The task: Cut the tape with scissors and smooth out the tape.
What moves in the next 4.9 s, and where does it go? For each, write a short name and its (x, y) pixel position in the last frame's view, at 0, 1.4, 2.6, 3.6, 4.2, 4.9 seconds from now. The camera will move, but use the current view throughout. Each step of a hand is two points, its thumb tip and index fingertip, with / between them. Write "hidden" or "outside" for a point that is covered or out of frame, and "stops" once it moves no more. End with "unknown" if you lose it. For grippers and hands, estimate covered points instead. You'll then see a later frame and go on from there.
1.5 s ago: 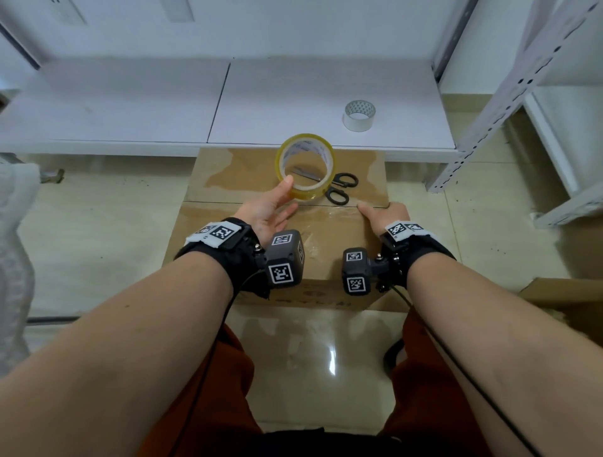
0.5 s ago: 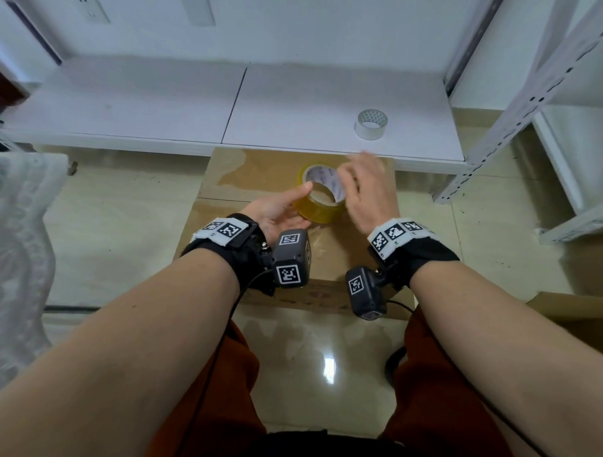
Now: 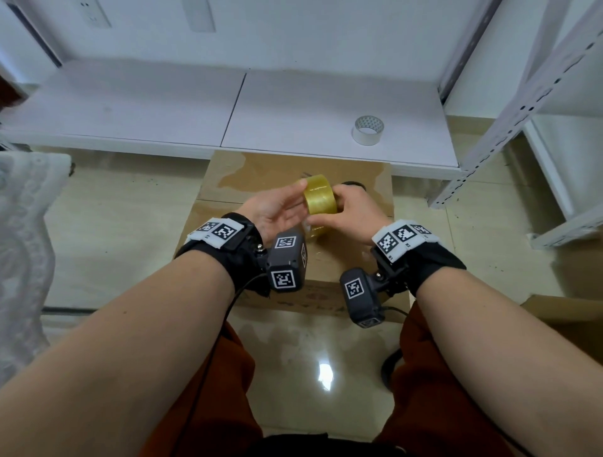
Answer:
left hand: (306, 185)/(310, 188) (315, 206)/(311, 189) (310, 192)/(309, 194) (312, 188)/(309, 173) (302, 179)/(302, 182) (311, 187)/(311, 191)
right hand: (306, 220)/(316, 206) (321, 192)/(325, 199) (324, 184)/(330, 193) (322, 202)/(327, 199) (318, 201)/(321, 199) (328, 205)/(330, 201)

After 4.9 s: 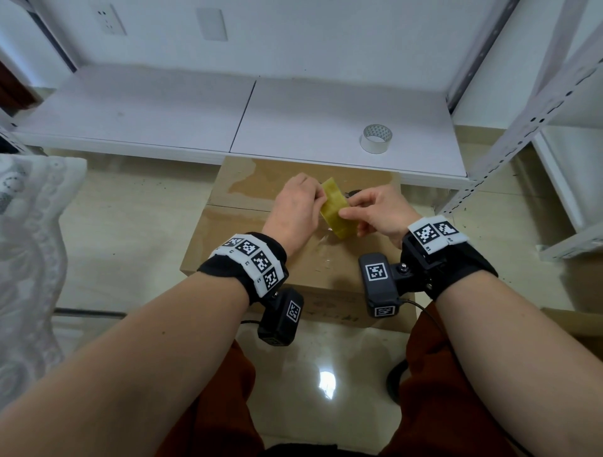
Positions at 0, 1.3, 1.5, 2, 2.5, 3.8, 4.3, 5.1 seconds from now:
yellowish packing tape roll: (338, 208) (336, 218) (332, 217) (340, 213) (347, 217) (408, 235) (411, 227) (413, 226)
left hand: (321, 195)/(321, 199) (325, 193)/(325, 177) (320, 189)/(323, 187) (325, 189)/(326, 190) (330, 191)/(335, 193) (406, 199)/(398, 195) (405, 187)/(406, 190) (404, 190)/(398, 190)
right hand: (338, 213)/(339, 209) (322, 210)/(336, 214) (321, 208)/(334, 212) (325, 201)/(338, 206) (337, 194)/(346, 198) (410, 192)/(410, 189) (421, 184)/(410, 183) (408, 191)/(404, 214)

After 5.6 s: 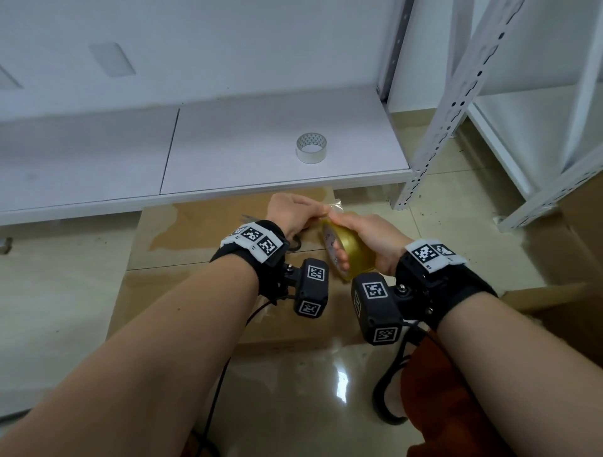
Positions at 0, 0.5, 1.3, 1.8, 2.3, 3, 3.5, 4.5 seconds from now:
yellowish packing tape roll: (347, 247) (346, 224) (347, 224) (346, 216) (349, 222) (356, 220) stops
left hand: (330, 209)/(323, 210) (331, 192)/(321, 191) (335, 184)/(321, 183) (334, 177)/(323, 180) (332, 175)/(324, 179) (337, 178)/(327, 181) (338, 181)/(326, 185) (326, 177)/(306, 182)
right hand: (325, 213)/(333, 242) (317, 198)/(327, 224) (321, 193)/(331, 217) (336, 187)/(331, 208) (335, 190)/(333, 212) (340, 186)/(339, 209) (341, 190)/(335, 202) (342, 190)/(338, 200)

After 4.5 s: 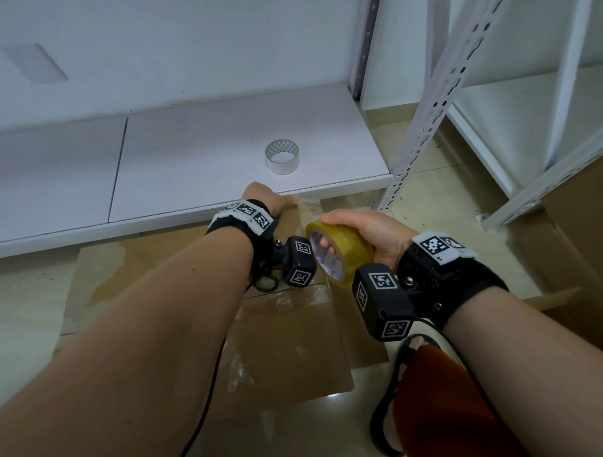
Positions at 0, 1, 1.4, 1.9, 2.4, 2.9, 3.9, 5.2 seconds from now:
yellowish packing tape roll: (337, 251) (340, 253) (338, 262) (337, 270) (340, 278) (343, 285) (342, 290) (346, 302)
left hand: (301, 195)/(278, 200) (293, 218)/(303, 199) (314, 279)/(317, 220) (313, 283)/(315, 219) (312, 283)/(313, 219) (313, 283)/(311, 219) (320, 319)/(323, 249) (319, 319)/(328, 263)
right hand: (319, 219)/(316, 231) (324, 216)/(326, 246) (319, 224)/(321, 258) (321, 226)/(324, 263) (325, 231)/(328, 267) (327, 241)/(326, 273) (320, 250)/(324, 287) (321, 260)/(325, 288)

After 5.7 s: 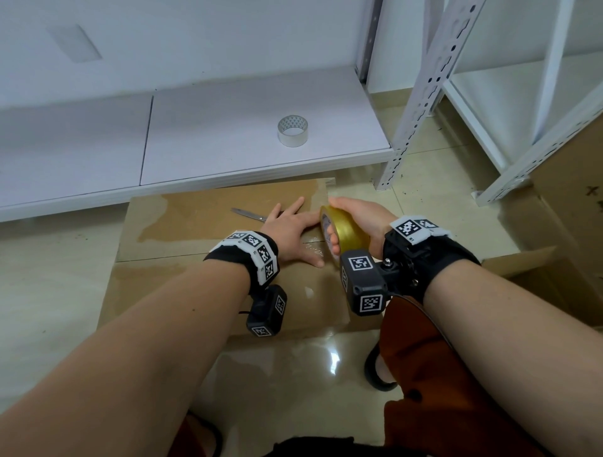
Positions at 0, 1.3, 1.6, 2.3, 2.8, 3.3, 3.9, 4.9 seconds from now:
yellowish packing tape roll: (344, 235) (349, 246) (350, 250) (350, 248) (348, 255) (350, 261) (352, 267) (349, 269)
left hand: (325, 265)/(330, 217) (324, 265)/(329, 210) (326, 263)/(331, 210) (331, 268)/(338, 227) (331, 282)/(337, 228) (330, 282)/(336, 224) (330, 282)/(336, 223) (332, 292)/(337, 247)
right hand: (327, 200)/(326, 228) (329, 211)/(332, 237) (332, 217)/(336, 240) (333, 211)/(335, 245) (330, 217)/(331, 247) (330, 223)/(332, 250) (332, 230)/(335, 256) (332, 232)/(329, 263)

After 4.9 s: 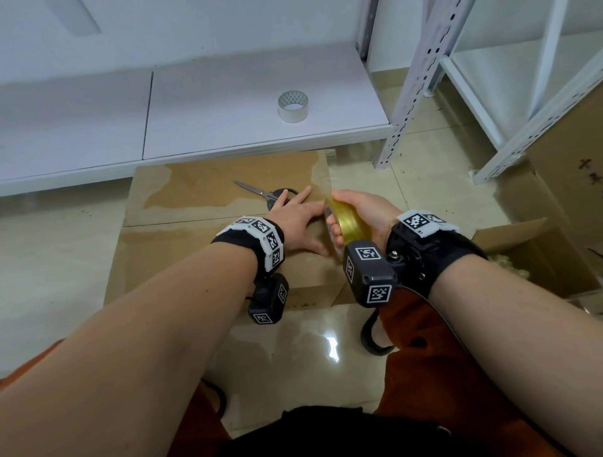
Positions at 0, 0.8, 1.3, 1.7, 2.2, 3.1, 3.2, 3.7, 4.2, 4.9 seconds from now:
yellowish packing tape roll: (347, 227) (350, 238) (352, 245) (352, 250) (353, 253) (355, 206) (355, 207) (357, 210) (358, 212) (360, 219)
closed brown cardboard box: (229, 226) (229, 226) (229, 226) (229, 226) (229, 226) (234, 207) stops
left hand: (330, 254)/(336, 212) (331, 255)/(339, 208) (331, 251)/(339, 202) (332, 252)/(337, 203) (332, 307)/(334, 210) (338, 252)/(331, 180) (339, 251)/(331, 183) (339, 251)/(332, 185) (338, 250)/(334, 185) (336, 251)/(337, 185)
right hand: (331, 193)/(328, 222) (331, 203)/(331, 226) (331, 209)/(330, 241) (335, 215)/(334, 243) (331, 217)/(335, 248) (338, 173)/(339, 199) (338, 173)/(338, 197) (339, 177)/(340, 198) (340, 178)/(337, 209) (344, 183)/(345, 213)

